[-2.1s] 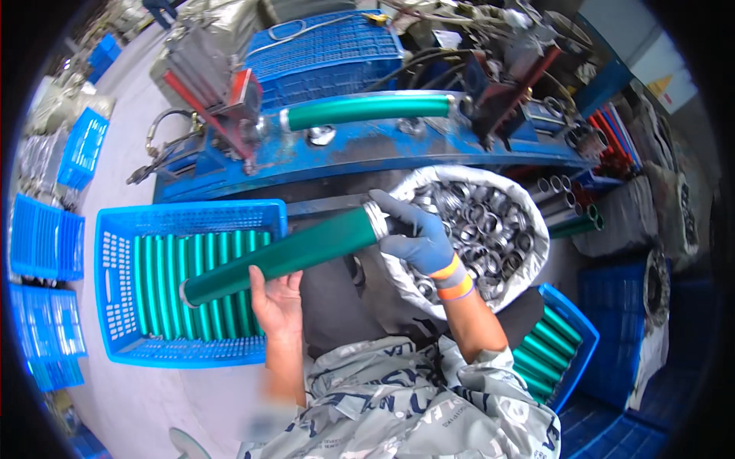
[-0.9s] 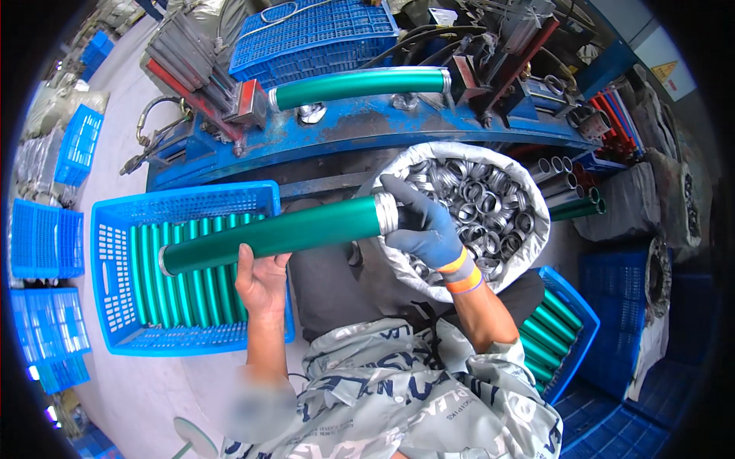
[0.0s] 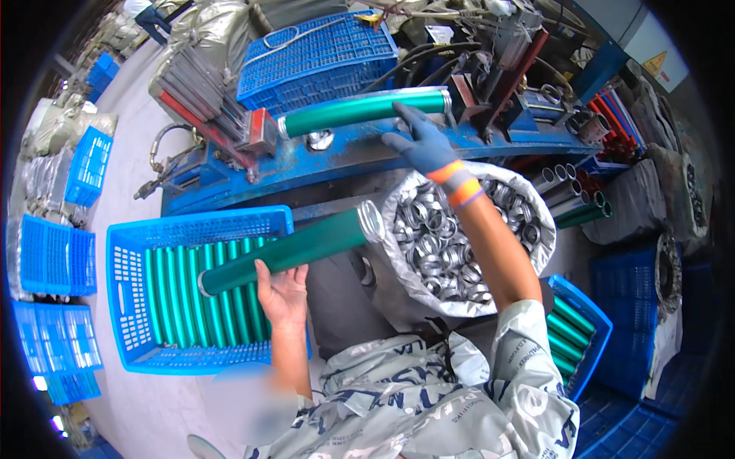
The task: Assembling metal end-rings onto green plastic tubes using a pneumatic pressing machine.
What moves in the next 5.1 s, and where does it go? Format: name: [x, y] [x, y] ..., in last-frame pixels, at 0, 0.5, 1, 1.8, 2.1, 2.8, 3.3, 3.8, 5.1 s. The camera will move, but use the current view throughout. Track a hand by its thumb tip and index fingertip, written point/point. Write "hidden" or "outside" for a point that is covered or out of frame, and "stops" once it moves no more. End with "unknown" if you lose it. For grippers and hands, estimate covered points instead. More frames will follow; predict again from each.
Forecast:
green tube with metal end-rings: [291, 249] [303, 231] [365, 103] [382, 108] stops
green tube with metal end-rings: [364, 109] [340, 70] [631, 235] [610, 360] [532, 434] hidden hidden hidden hidden
left hand: [259, 262]/[278, 246] [283, 242]/[297, 230] [364, 95]/[364, 103] [337, 192]/[335, 187] [342, 183]/[337, 176] [262, 234]/[261, 234] [297, 305]/[281, 309] [238, 292]/[217, 292] [204, 303]/[187, 304]
right hand: [391, 143]/[400, 105] [409, 117]/[413, 77] [557, 291]/[574, 257] [589, 364]/[591, 359] [521, 425]/[521, 432] [533, 381]/[543, 388] [473, 266]/[490, 235] [478, 268]/[481, 245] [459, 257]/[468, 242]

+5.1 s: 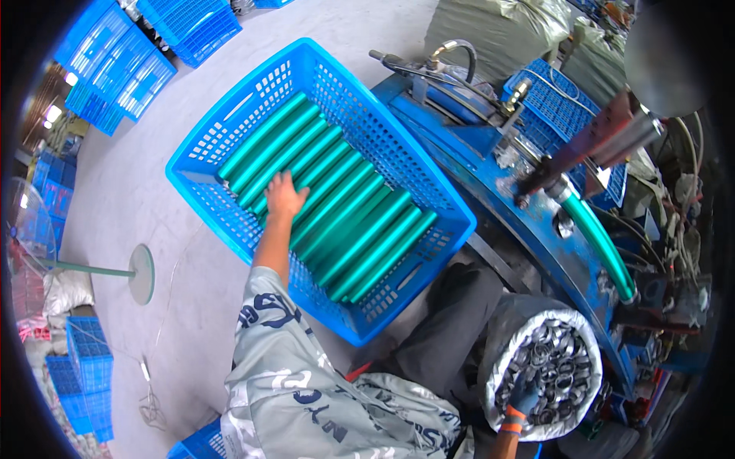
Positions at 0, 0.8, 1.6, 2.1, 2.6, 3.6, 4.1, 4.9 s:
green tube: hidden [266, 133] [326, 178] [370, 221] [485, 262] [528, 394] [521, 388] [524, 386]
left hand: [308, 191]/[290, 173] [287, 166]/[262, 146] [322, 211]/[312, 174] [366, 253]/[361, 211] [460, 302]/[463, 260] [505, 391]/[538, 381] stops
right hand: [526, 375]/[538, 371] [519, 372]/[526, 370] [520, 380]/[522, 379] [518, 382]/[523, 379] [550, 408]/[553, 396] [545, 432]/[573, 407] [543, 427]/[562, 403] [549, 420]/[564, 402]

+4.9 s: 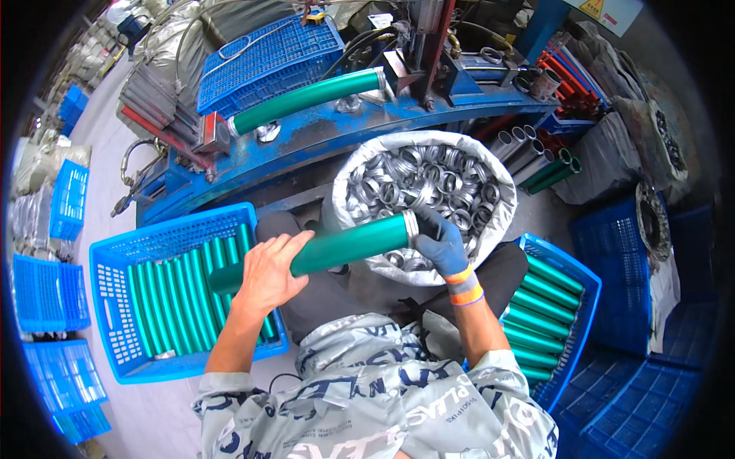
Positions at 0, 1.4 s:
green tube: [315, 255] [288, 242]
metal end-ring: [410, 227] [179, 259]
left hand: [300, 273]/[310, 235] [270, 248]/[271, 230]
right hand: [414, 236]/[408, 207] [398, 245]/[397, 206]

